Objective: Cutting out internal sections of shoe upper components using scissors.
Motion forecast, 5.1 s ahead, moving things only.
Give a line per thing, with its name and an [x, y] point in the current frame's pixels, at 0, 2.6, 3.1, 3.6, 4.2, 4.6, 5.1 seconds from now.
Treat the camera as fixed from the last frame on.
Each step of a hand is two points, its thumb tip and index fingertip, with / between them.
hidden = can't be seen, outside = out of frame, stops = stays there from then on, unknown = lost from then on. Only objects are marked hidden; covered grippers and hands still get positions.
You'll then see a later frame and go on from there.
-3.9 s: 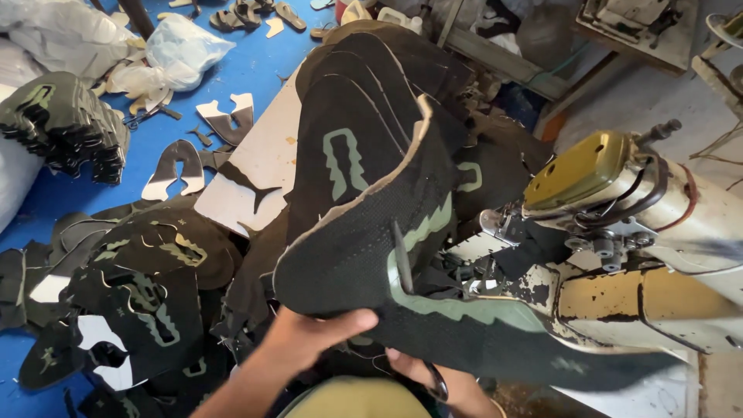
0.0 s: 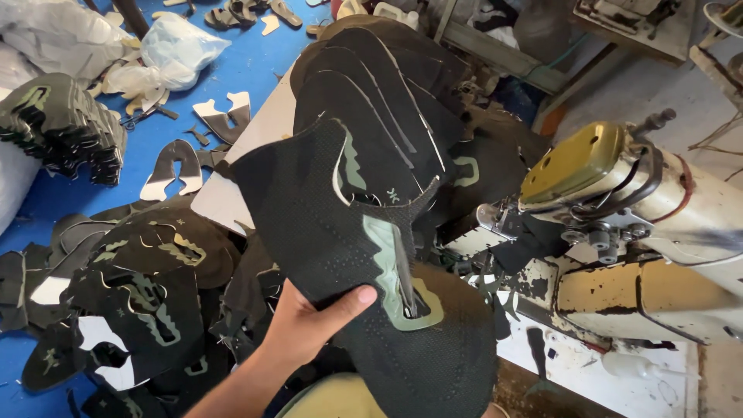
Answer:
metal scissors: hidden hidden hidden [390, 303] [369, 351] [400, 310] [413, 314]
black shoe upper with green trim: [371, 273] [373, 306] [378, 317] [371, 309] [154, 255] [166, 255] [166, 255]
black shoe upper with green trim: [354, 145] [354, 145] [354, 145] [354, 145] [354, 145] [354, 145] [309, 119]
left hand: [367, 294]/[369, 271] [340, 277]/[338, 262] [354, 287]/[353, 274] [350, 275]/[348, 259] [102, 249]/[73, 235] [291, 184]/[246, 170] [301, 190]/[276, 173]

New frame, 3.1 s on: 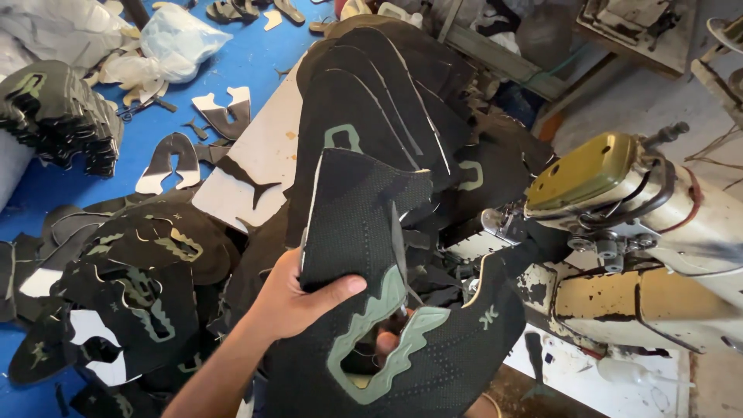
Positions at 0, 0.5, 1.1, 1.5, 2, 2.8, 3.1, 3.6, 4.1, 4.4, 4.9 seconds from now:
metal scissors: hidden [386, 303] [368, 351] [399, 310] [412, 315] [402, 278] [440, 285] [456, 277] [454, 283] [460, 289] [439, 309]
black shoe upper with green trim: [383, 319] [376, 311] [158, 256] [167, 258] stops
black shoe upper with green trim: [346, 122] [346, 122] [346, 122] [346, 122] [321, 118] [242, 157] [267, 162] [228, 157] [334, 199] [289, 171] [313, 209]
left hand: [357, 288]/[356, 275] [352, 276]/[350, 259] [99, 245]/[68, 230] [292, 182]/[245, 166] [304, 189]/[280, 172] [276, 217]/[255, 188] [280, 216]/[256, 183] [268, 225]/[253, 199] [341, 253]/[332, 226] [308, 228]/[289, 197] [296, 239]/[295, 212]

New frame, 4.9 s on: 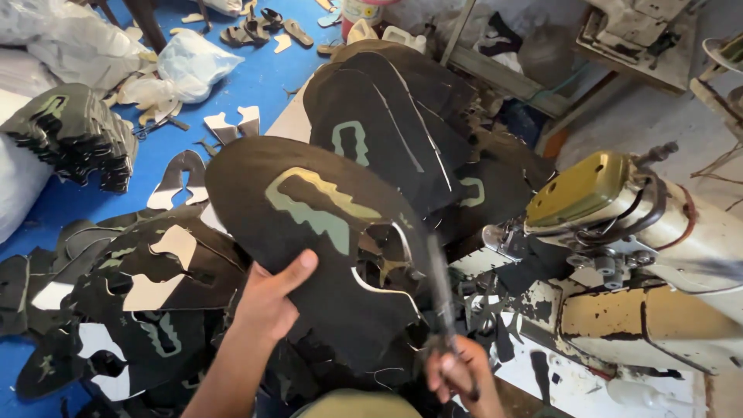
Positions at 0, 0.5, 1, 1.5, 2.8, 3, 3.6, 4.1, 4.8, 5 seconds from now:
metal scissors: [445, 325] [427, 355] [417, 342] [418, 341] [406, 317] [416, 326] [407, 337] [403, 338] [397, 334] [398, 334]
black shoe upper with green trim: [319, 226] [304, 221] [324, 229] [326, 231] [332, 238] [359, 245] [358, 250] [363, 251] [366, 263] [362, 264]
left hand: [304, 253]/[303, 227] [320, 269]/[310, 237] [357, 300]/[350, 271] [355, 301]/[351, 281] [347, 287]/[348, 271] [354, 297]/[351, 273] [342, 295]/[342, 267] [335, 275]/[335, 246] [339, 284]/[340, 248] [340, 285]/[343, 247]
right hand: [455, 344]/[444, 352] [410, 368]/[431, 359] [399, 375]/[391, 328] [396, 343]/[382, 315] [382, 362]/[377, 346] [387, 354]/[381, 338] [395, 378]/[384, 327] [396, 382]/[393, 360] [386, 381]/[382, 350] [388, 377]/[382, 352]

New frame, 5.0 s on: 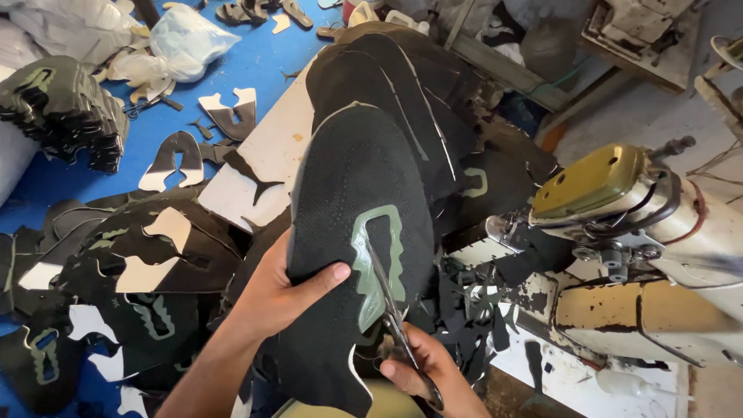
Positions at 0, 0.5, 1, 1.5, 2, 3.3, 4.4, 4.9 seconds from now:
metal scissors: [395, 320] [401, 325] [411, 330] [401, 326] [401, 326] [410, 326] [404, 296] [399, 306]
black shoe upper with green trim: [362, 250] [380, 262] [379, 255] [366, 268] [376, 286] [389, 291] [404, 290] [404, 285]
left hand: [341, 271]/[343, 232] [356, 289]/[358, 248] [361, 285]/[354, 252] [348, 275]/[350, 249] [361, 293]/[367, 253] [378, 289]/[382, 245] [357, 308]/[365, 261] [373, 320]/[371, 271]
right hand: [385, 363]/[379, 338] [393, 368]/[391, 350] [392, 356]/[382, 336] [390, 367]/[393, 355] [395, 377]/[379, 325] [393, 360]/[389, 295] [408, 337]/[395, 299] unknown

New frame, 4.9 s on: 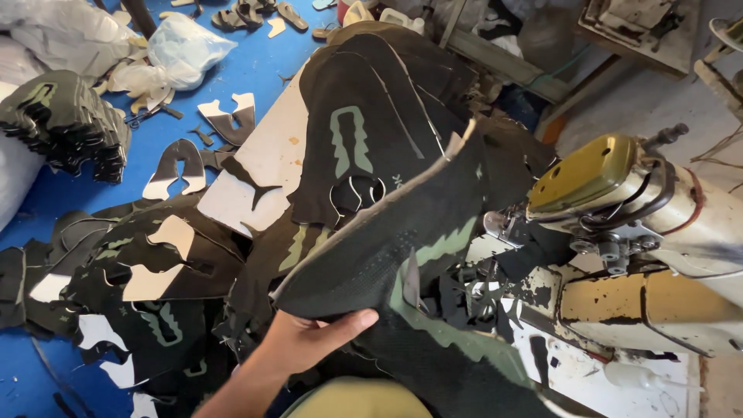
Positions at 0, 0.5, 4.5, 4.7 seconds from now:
black shoe upper with green trim: [401, 284] [401, 282] [386, 302] [392, 299]
left hand: [370, 321]/[367, 272] [330, 292]/[329, 239] [378, 315]/[375, 289] [378, 309]/[374, 284]

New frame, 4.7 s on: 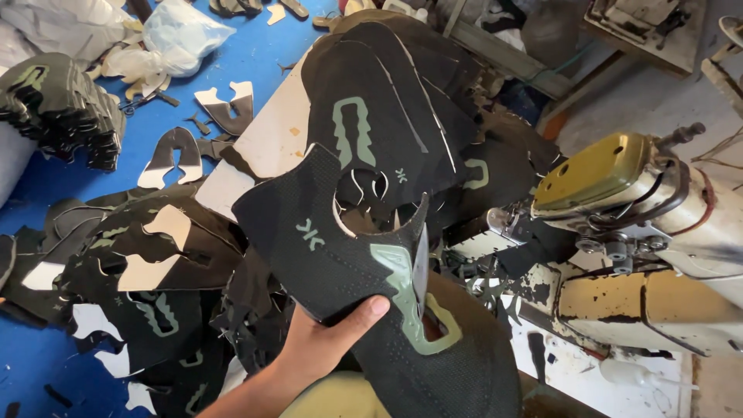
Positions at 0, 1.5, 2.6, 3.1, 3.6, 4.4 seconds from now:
metal scissors: hidden hidden hidden [379, 303] [420, 301] [416, 316]
black shoe upper with green trim: [392, 293] [381, 311] [372, 317] [148, 282] [165, 275] [165, 275]
black shoe upper with green trim: [358, 130] [358, 130] [358, 130] [358, 130] [358, 130] [301, 143]
left hand: [378, 302]/[375, 277] [349, 274]/[345, 262] [347, 286]/[346, 271] [94, 269]/[56, 235] [240, 177]/[204, 159] [312, 213]/[298, 189]

